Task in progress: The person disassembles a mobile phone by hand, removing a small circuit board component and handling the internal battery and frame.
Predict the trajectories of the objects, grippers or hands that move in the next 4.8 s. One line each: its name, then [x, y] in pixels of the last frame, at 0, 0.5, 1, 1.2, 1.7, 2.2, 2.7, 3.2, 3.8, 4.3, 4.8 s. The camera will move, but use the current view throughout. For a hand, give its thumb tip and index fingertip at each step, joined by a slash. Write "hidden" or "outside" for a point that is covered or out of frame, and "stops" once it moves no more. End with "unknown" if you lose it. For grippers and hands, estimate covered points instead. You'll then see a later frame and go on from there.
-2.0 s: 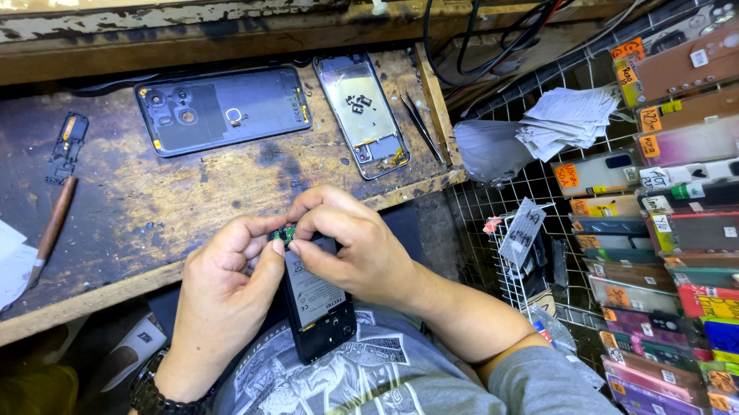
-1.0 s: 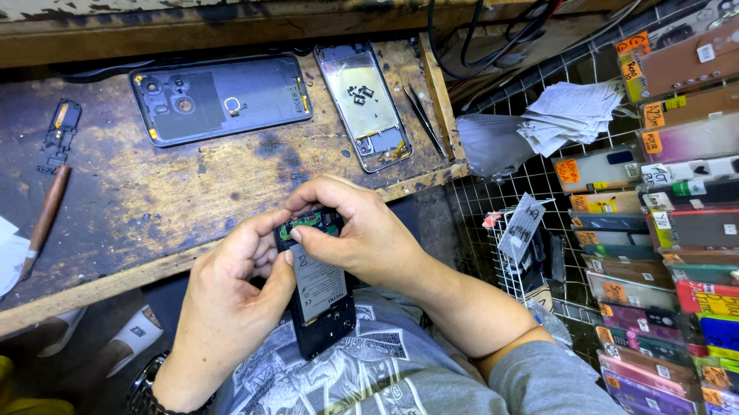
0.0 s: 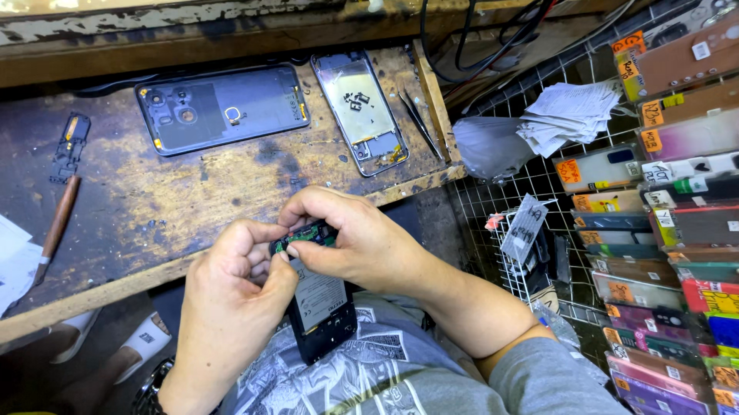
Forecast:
small green circuit board: [298, 236] [298, 239] [292, 235] [289, 234] [276, 241] [275, 241] [280, 237] [297, 232] stops
left hand: [291, 255]/[286, 240] [290, 257]/[284, 237] [281, 262]/[277, 230] [280, 260]/[274, 229] [282, 260]/[274, 224] [282, 261]/[275, 225] [285, 259]/[276, 222] [288, 262]/[282, 223] [290, 253]/[284, 232] [295, 251]/[283, 240] [293, 248]/[284, 233]
right hand: [294, 253]/[287, 226] [294, 252]/[285, 227] [291, 247]/[278, 217] [292, 249]/[286, 224] [289, 255]/[291, 243] [288, 246]/[288, 233] [292, 248]/[296, 234] [298, 245]/[285, 217] stops

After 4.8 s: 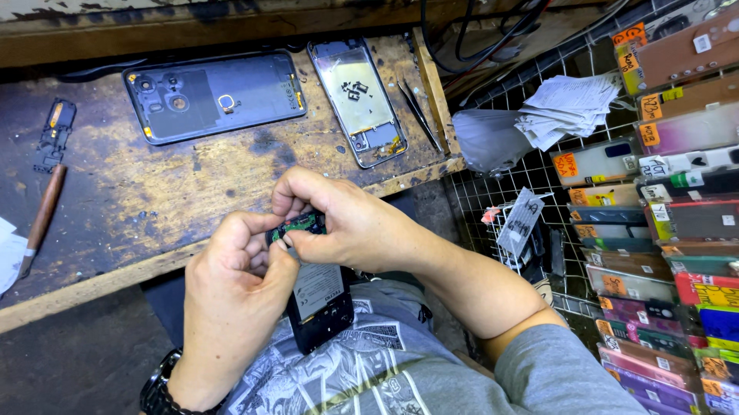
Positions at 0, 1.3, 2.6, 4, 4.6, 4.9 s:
opened black phone with exposed battery: [312, 284] [294, 282] [307, 279] [309, 280] [302, 277] [301, 283]
small green circuit board: [292, 228] [272, 223] [293, 224] [295, 225] [287, 223] [285, 226]
left hand: [289, 243]/[281, 227] [269, 253]/[260, 212] [288, 246]/[283, 219] [295, 241]/[288, 219] [283, 238]/[276, 216] [283, 249]/[274, 218]
right hand: [290, 243]/[279, 214] [314, 229]/[298, 203] [297, 230]/[293, 212] [301, 231]/[295, 213] [316, 223]/[298, 201] [310, 227]/[298, 211]

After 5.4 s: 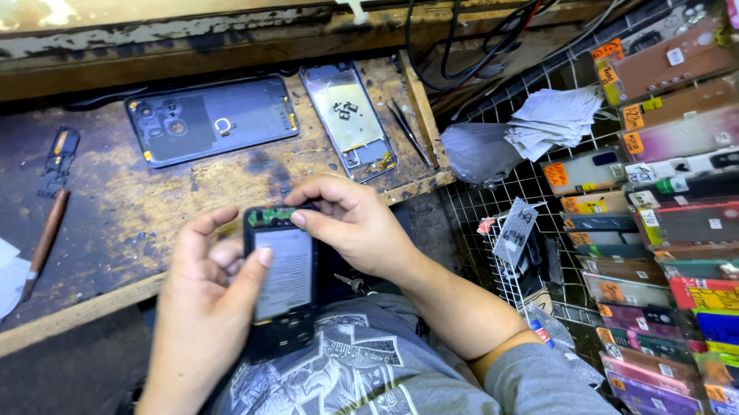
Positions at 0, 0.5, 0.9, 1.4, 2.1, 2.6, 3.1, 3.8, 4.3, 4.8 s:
opened black phone with exposed battery: [281, 284] [214, 233] [209, 213] [218, 205] [215, 201] [212, 200] [205, 210] [208, 214] stops
small green circuit board: [271, 217] [281, 180] [279, 168] [285, 169] [287, 171] [287, 170] [288, 179] stops
left hand: [263, 256]/[244, 215] [249, 189]/[253, 162] [252, 173]/[253, 153] [258, 184]/[260, 148] [268, 228]/[262, 152] [272, 230]/[261, 146] [275, 201]/[258, 168] [283, 192]/[260, 177] stops
right hand: [298, 221]/[290, 206] [297, 201]/[296, 182] [346, 151]/[341, 143] [302, 193]/[288, 173] [319, 195]/[309, 170] [295, 191]/[287, 168] [293, 190]/[288, 179] [295, 191]/[290, 184] stops

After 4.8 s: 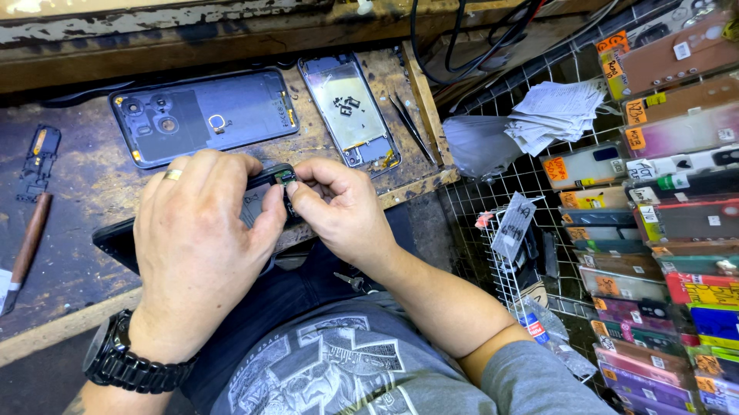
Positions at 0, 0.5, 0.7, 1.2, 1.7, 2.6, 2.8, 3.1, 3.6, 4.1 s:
left hand: [277, 193]/[252, 177] [278, 193]/[251, 180] [278, 193]/[251, 180] [280, 193]/[252, 180] [281, 196]/[254, 179] [265, 183]/[238, 170] stops
right hand: [291, 188]/[287, 186] [290, 189]/[286, 186] [289, 188]/[285, 185] [291, 190]/[284, 186] [291, 188]/[285, 185] [297, 207]/[283, 173] stops

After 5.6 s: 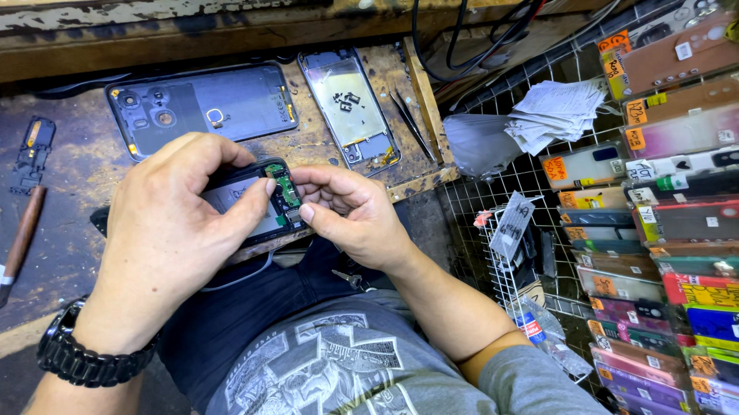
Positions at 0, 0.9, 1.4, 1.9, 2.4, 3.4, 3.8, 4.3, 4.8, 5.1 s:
opened black phone with exposed battery: [202, 212] [201, 212] [199, 213] [194, 226] [197, 217] [185, 215] [187, 212] [187, 211] [199, 208] [208, 208]
small green circuit board: [284, 186] [284, 185] [284, 183] [288, 194] [288, 184] [277, 187] [277, 178] [280, 173] [323, 167] [307, 192]
left hand: [266, 185]/[241, 164] [265, 189]/[241, 163] [268, 241]/[251, 158] [275, 237]/[263, 172] [271, 241]/[260, 164] [262, 224]/[245, 156] [265, 227]/[247, 152] [264, 231]/[248, 156] [265, 233]/[248, 156] [273, 220]/[257, 169]
right hand: [305, 211]/[291, 174] [304, 207]/[289, 174] [301, 200]/[290, 169] [298, 204]/[293, 181] [295, 194]/[291, 176] [279, 219]/[275, 172] [291, 188]/[287, 161] [287, 177]/[291, 166] [334, 164]/[333, 146] [317, 188]/[310, 169]

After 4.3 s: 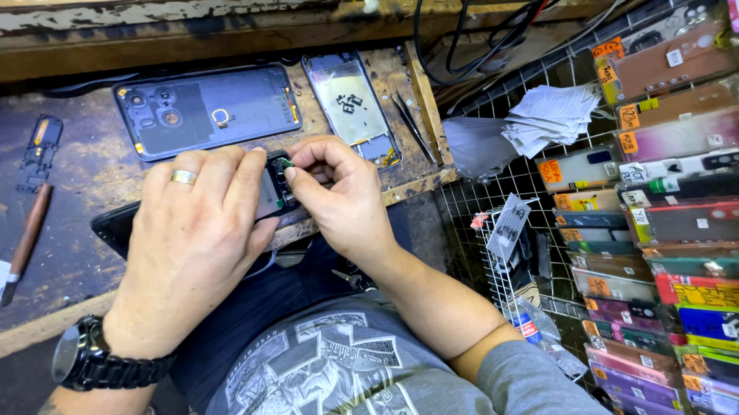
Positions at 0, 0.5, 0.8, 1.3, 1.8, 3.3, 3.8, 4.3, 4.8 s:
opened black phone with exposed battery: [196, 206] [207, 204] [217, 204] [211, 209] stops
small green circuit board: [285, 172] [327, 165] [311, 190] [283, 190] [287, 183] [298, 182] [297, 175] [291, 172] [296, 180]
left hand: [270, 227]/[257, 153] [271, 229]/[256, 153] [280, 216]/[264, 166] [281, 188]/[274, 177] [276, 182]/[276, 171] [287, 175]/[287, 174] [288, 171]/[287, 168] [281, 168]/[279, 166] [286, 174]/[285, 172]
right hand: [292, 175]/[296, 165] [337, 163]/[337, 146] [321, 186]/[314, 167] [354, 140]/[350, 126] [365, 96]/[368, 93] [320, 193]/[319, 190] [314, 186]/[314, 180] [311, 183]/[311, 177] [315, 188]/[315, 183]

